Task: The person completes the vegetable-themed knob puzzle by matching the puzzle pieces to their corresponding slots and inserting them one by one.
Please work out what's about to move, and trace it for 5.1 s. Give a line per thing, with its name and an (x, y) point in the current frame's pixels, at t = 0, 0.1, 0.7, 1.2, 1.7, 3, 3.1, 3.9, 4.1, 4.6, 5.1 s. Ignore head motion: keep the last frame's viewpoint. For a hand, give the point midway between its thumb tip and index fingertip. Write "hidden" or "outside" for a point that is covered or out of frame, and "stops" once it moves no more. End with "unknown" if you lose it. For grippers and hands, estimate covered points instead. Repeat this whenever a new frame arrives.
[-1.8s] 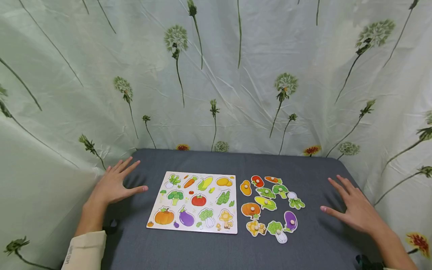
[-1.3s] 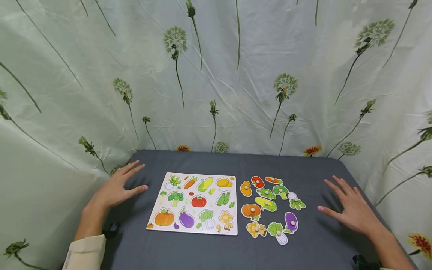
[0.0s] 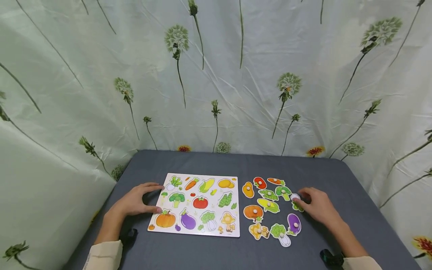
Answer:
white radish puzzle piece: (297, 201) (297, 201) (296, 201) (287, 192) (266, 187) (215, 179) (210, 179) (175, 183) (173, 184) stops
right hand: (296, 199) (295, 200) (297, 204) (289, 193) (265, 188) (213, 180) (208, 180) (175, 184) (172, 185) stops

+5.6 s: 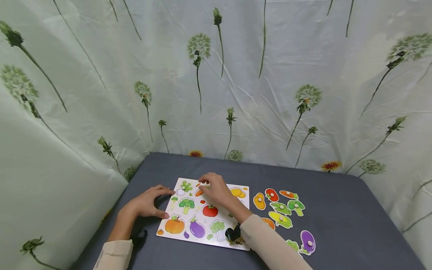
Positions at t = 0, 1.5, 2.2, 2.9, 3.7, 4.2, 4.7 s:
orange carrot puzzle piece: (288, 194) (288, 194) (290, 193) (289, 193) (292, 189) (285, 185) (270, 181)
right hand: (196, 186) (276, 189) (287, 194) (288, 195) (290, 191) (283, 188) (267, 184)

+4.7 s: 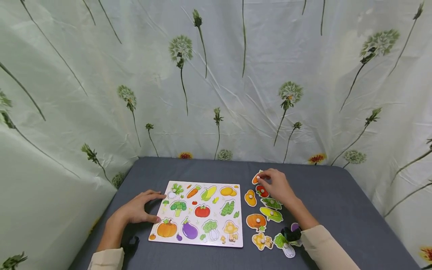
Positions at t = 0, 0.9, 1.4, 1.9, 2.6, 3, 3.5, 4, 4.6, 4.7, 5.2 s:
orange carrot puzzle piece: (258, 178) (230, 177) (219, 178) (206, 181) (193, 192) stops
right hand: (256, 181) (228, 180) (216, 181) (203, 184) (192, 192) (190, 195) (189, 195) (192, 193) (202, 189) (205, 189) (227, 193)

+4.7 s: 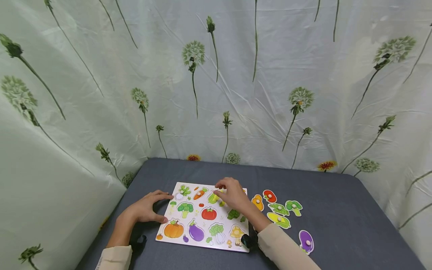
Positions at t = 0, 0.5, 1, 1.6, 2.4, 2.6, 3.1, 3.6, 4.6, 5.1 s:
yellow corn puzzle piece: (279, 221) (279, 221) (279, 221) (279, 221) (280, 220) (280, 220) (280, 216) (276, 207) (251, 193) (237, 192)
right hand: (213, 192) (234, 196) (258, 203) (274, 211) (277, 221) (277, 221) (277, 219) (273, 209) (248, 195) (234, 194)

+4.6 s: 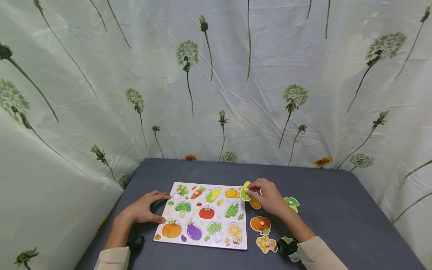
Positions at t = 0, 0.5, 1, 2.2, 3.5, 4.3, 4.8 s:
yellow corn puzzle piece: (247, 191) (234, 190) (227, 190) (212, 195) stops
right hand: (244, 193) (231, 192) (224, 192) (211, 196) (221, 194) (243, 195) (251, 199)

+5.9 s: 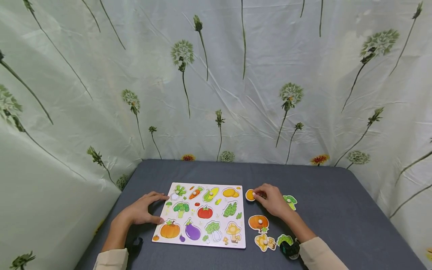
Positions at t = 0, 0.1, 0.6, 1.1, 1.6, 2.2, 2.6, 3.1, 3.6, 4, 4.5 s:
yellow-orange potato puzzle piece: (254, 195) (254, 194) (254, 191) (246, 188) (235, 187) (232, 188) (230, 190) stops
right hand: (252, 197) (252, 196) (252, 194) (244, 191) (233, 191) (229, 192) stops

